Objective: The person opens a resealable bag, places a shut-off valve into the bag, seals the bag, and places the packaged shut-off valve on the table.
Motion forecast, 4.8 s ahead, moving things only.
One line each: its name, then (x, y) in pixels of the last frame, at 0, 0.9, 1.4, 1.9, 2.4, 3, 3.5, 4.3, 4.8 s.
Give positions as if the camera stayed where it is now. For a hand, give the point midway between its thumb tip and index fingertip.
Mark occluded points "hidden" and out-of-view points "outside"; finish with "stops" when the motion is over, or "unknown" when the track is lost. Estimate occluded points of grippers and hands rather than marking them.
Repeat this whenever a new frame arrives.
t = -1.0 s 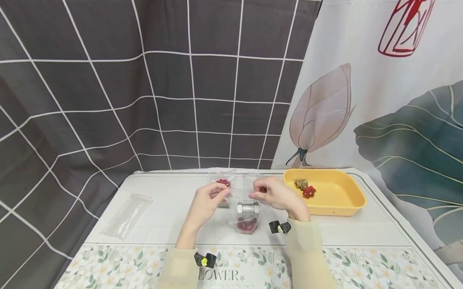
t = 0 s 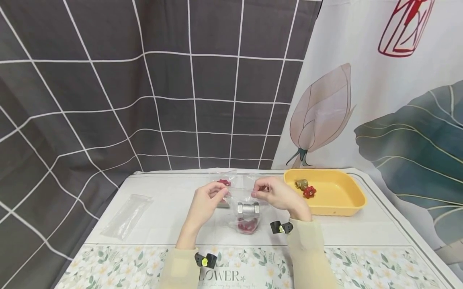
right hand: (257, 198) (261, 198) (266, 197) (267, 197) (269, 197) (271, 197) (270, 197) (272, 195) (273, 194)

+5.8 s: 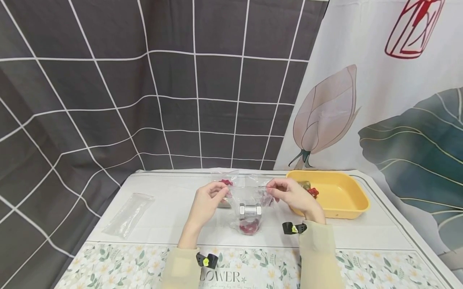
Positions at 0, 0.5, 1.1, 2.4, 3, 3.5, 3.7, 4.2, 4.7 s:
clear bag containing a silver valve with red handwheel: (250, 210) (250, 210) (250, 211) (230, 200) (190, 195) (186, 190) (187, 191) stops
left hand: (230, 190) (231, 190) (247, 212) (228, 207) (191, 192) (185, 188) (187, 190) (187, 191) (180, 192)
right hand: (271, 193) (270, 193) (267, 192) (238, 198) (198, 187) (191, 179) (192, 182) (196, 186) (197, 184)

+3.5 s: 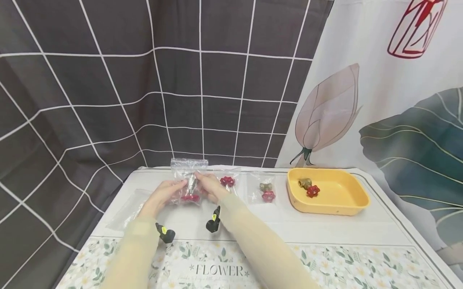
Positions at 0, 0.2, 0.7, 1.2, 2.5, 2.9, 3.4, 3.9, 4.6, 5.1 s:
clear resealable plastic bag: (130, 209) (130, 209) (130, 209) (130, 209) (137, 215) (148, 220) (156, 214) (187, 208) (237, 195) (244, 204)
left hand: (189, 185) (190, 187) (190, 188) (183, 189) (136, 198) (148, 206) (160, 197) (186, 186) (235, 183) (243, 191)
right hand: (194, 176) (196, 179) (199, 183) (200, 181) (190, 196) (190, 204) (201, 198) (223, 182) (250, 185) (255, 197)

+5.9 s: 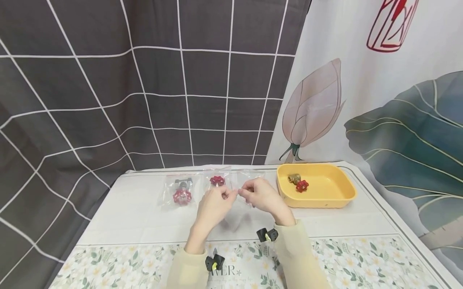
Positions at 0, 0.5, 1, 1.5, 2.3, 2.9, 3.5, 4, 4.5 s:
brass shut-off valve with red handwheel: (298, 182) (298, 182) (298, 182) (298, 182) (298, 182) (298, 182) (298, 182) (299, 186) (302, 191)
left hand: (235, 198) (228, 204) (230, 206) (232, 190) (235, 198) (238, 198) stops
right hand: (244, 196) (250, 196) (251, 196) (251, 198) (252, 194) (285, 172) (293, 173) (296, 182) (303, 189)

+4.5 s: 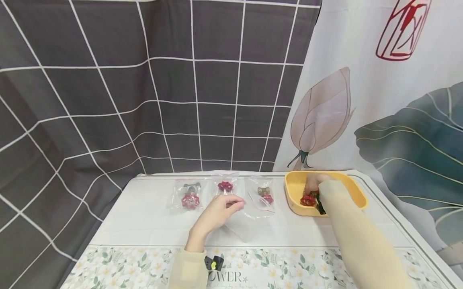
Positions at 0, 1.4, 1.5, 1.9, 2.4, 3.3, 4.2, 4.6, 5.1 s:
clear resealable plastic bag: (250, 218) (248, 217) (248, 217) hidden hidden (243, 216) stops
brass shut-off valve with red handwheel: (310, 197) (294, 171) (293, 170) (285, 180) (264, 190) (253, 198) (244, 203) (243, 204) (240, 206)
right hand: (311, 197) (305, 166) (303, 166) (296, 175) (273, 184) (260, 193) (249, 197) (249, 195) (246, 190)

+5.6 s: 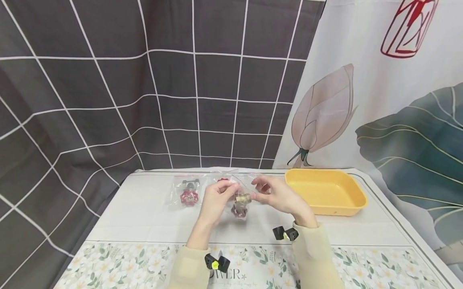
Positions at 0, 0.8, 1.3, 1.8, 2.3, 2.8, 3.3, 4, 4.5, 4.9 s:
clear resealable plastic bag: (239, 206) (245, 207) (247, 212) stops
brass shut-off valve with red handwheel: (241, 205) (245, 212) (250, 218) stops
left hand: (241, 187) (240, 198) stops
right hand: (254, 194) (262, 198) (264, 202) (258, 198) (243, 201) (243, 202) (243, 203) (246, 204) stops

